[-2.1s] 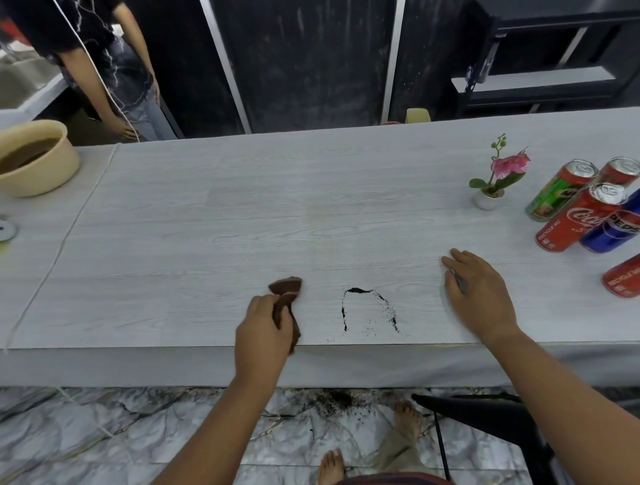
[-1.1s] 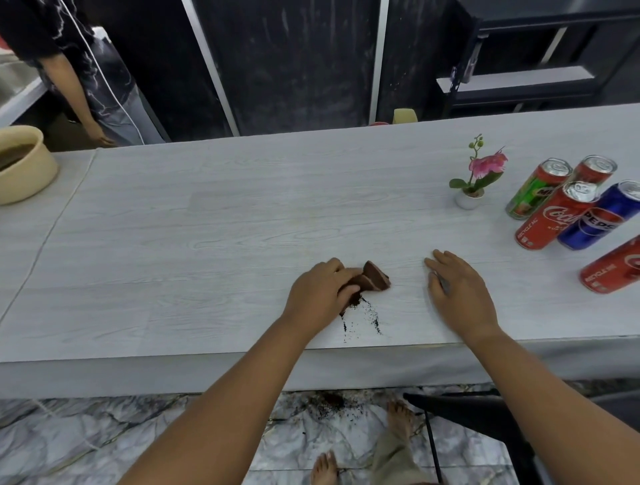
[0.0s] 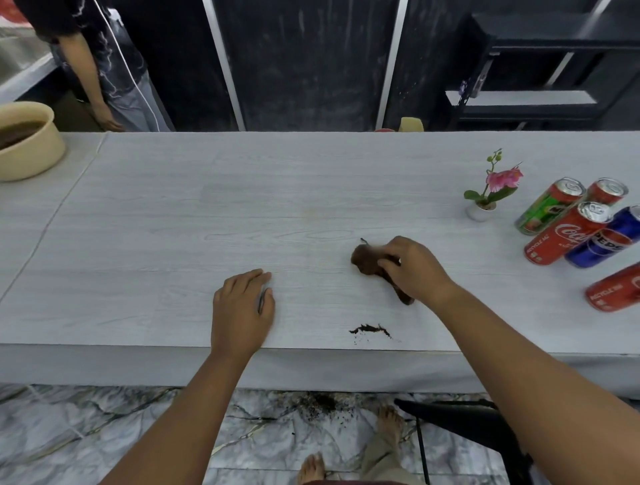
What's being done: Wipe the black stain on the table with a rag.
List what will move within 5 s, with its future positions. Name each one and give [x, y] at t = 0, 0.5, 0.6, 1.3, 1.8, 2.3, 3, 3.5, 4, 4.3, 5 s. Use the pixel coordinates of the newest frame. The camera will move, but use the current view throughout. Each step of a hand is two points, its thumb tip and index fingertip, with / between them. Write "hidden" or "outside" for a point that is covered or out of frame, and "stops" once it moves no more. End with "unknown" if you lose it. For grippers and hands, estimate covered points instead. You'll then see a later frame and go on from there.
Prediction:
brown rag: [378, 267] [395, 296] [424, 292] [358, 333] [341, 319] [337, 342] [342, 317] [361, 286] [342, 327] [344, 322] [342, 308]
left hand: [265, 294]/[265, 277] [263, 295]/[265, 278] [264, 294]/[265, 278] [264, 296]/[264, 279] [264, 296]/[265, 279] [264, 296]/[265, 279] [265, 295]/[265, 278] [270, 293]/[266, 278] [272, 294]/[265, 278] [271, 294]/[266, 279] [322, 319]/[322, 296]
right hand: [383, 262]/[374, 250] [403, 290]/[395, 275] [429, 286]/[424, 273] [362, 324]/[355, 312] [354, 324]/[342, 311] [347, 348]/[334, 335] [346, 325]/[344, 312] [369, 279]/[367, 269] [353, 339]/[344, 323] [352, 314]/[342, 302] [359, 322]/[361, 302]

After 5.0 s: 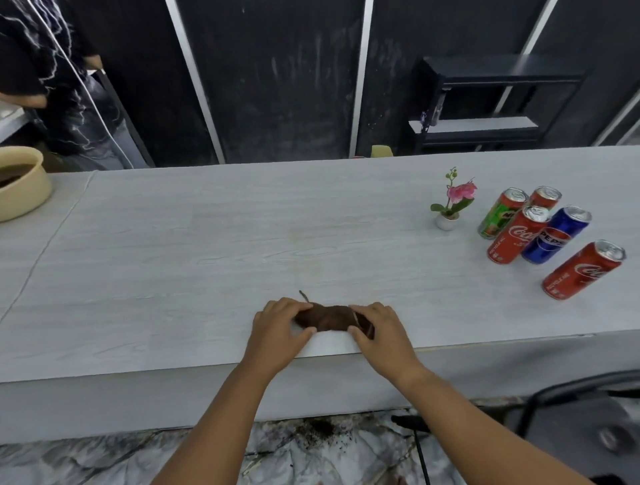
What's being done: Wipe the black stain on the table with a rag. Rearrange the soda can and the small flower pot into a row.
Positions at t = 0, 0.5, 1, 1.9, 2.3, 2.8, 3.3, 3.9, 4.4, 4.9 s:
brown rag: [332, 318] [423, 343] [603, 446] outside [578, 479] [578, 479] hidden hidden hidden hidden
red Coca-Cola can with dented top: [517, 236] [517, 236] [517, 236] [517, 236] [517, 236] [517, 236] [514, 234] [382, 226] [323, 233] [324, 232]
red Coca-Cola can: [582, 270] [582, 270] [582, 270] [582, 270] [582, 270] [582, 270] [581, 265] [441, 234] [364, 229] [363, 229]
left hand: [315, 328]/[313, 307] [415, 341]/[414, 340] [597, 429]/[595, 426] outside/[589, 460] [587, 418]/[601, 404] [519, 266]/[505, 237] [525, 257]/[503, 228] [394, 249]/[378, 224] [337, 257]/[314, 236] [333, 258]/[316, 236]
right hand: [350, 327]/[350, 309] [465, 347]/[458, 343] outside outside [636, 463]/[636, 448] [571, 304]/[609, 289] [556, 278]/[579, 263] [417, 255]/[433, 235] [352, 252]/[367, 234] [351, 255]/[367, 240]

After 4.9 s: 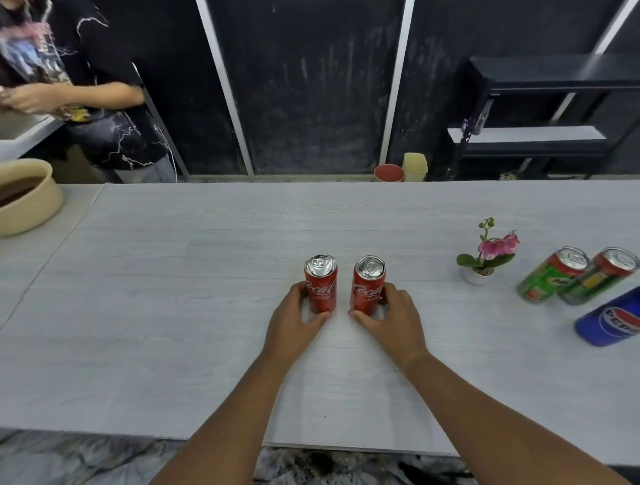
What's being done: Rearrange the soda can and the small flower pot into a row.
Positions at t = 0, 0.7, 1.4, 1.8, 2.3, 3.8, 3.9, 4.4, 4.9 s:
green Milo can: [551, 275] [551, 275] [551, 275] [555, 275] [510, 301] [276, 287] stops
blue Pepsi can: [612, 320] [612, 320] [612, 320] [625, 316] [593, 319] [410, 286] stops
left hand: [330, 315]/[312, 286] [345, 360]/[330, 335] [522, 346]/[505, 309] [564, 302]/[532, 266] [518, 329]/[495, 294] [289, 311]/[271, 289] [289, 310]/[272, 288] [289, 310]/[273, 287] [284, 339]/[260, 315]
right hand: [351, 314]/[373, 294] [397, 343]/[418, 315] [569, 364]/[607, 357] [587, 332]/[622, 327] [557, 338]/[576, 332] [400, 317]/[417, 296] [400, 317]/[416, 296] [400, 316]/[417, 294] [408, 332]/[441, 296]

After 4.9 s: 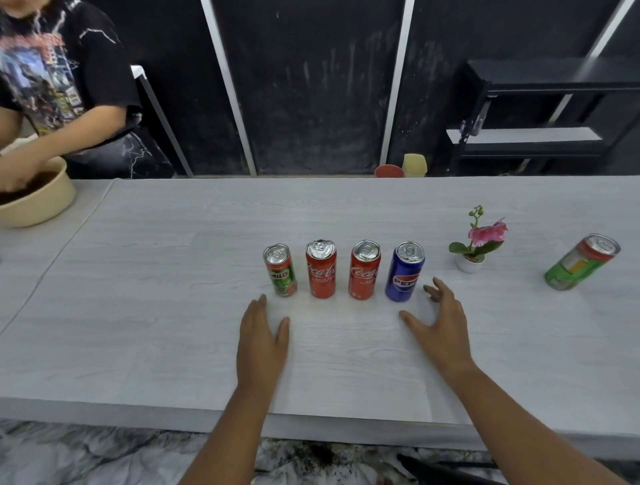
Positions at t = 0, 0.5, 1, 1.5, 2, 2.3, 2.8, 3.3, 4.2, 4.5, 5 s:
green Milo can: [581, 262] [581, 262] [579, 262] [567, 272] [454, 274] stops
small white pot with pink flower: [474, 251] [474, 251] [474, 251] [474, 251] [474, 251] [474, 251] [474, 251] [474, 251] [507, 268] [515, 308] [393, 322]
left hand: [285, 320]/[262, 299] [387, 361]/[381, 335] [383, 361]/[379, 337] [385, 360]/[380, 335] [386, 359]/[382, 333] [385, 359]/[382, 334] [386, 358]/[382, 333] [385, 359]/[381, 333] [386, 359]/[382, 334] [381, 360]/[379, 334] [300, 357]/[300, 331]
right hand: [402, 314]/[434, 281] [508, 314]/[548, 302] [550, 285]/[565, 275] [526, 286]/[552, 285] [430, 296]/[453, 286] [427, 299]/[450, 289] [427, 300]/[450, 289] [454, 304]/[475, 279] [487, 279]/[500, 279] [492, 326]/[509, 316] [374, 341]/[394, 334]

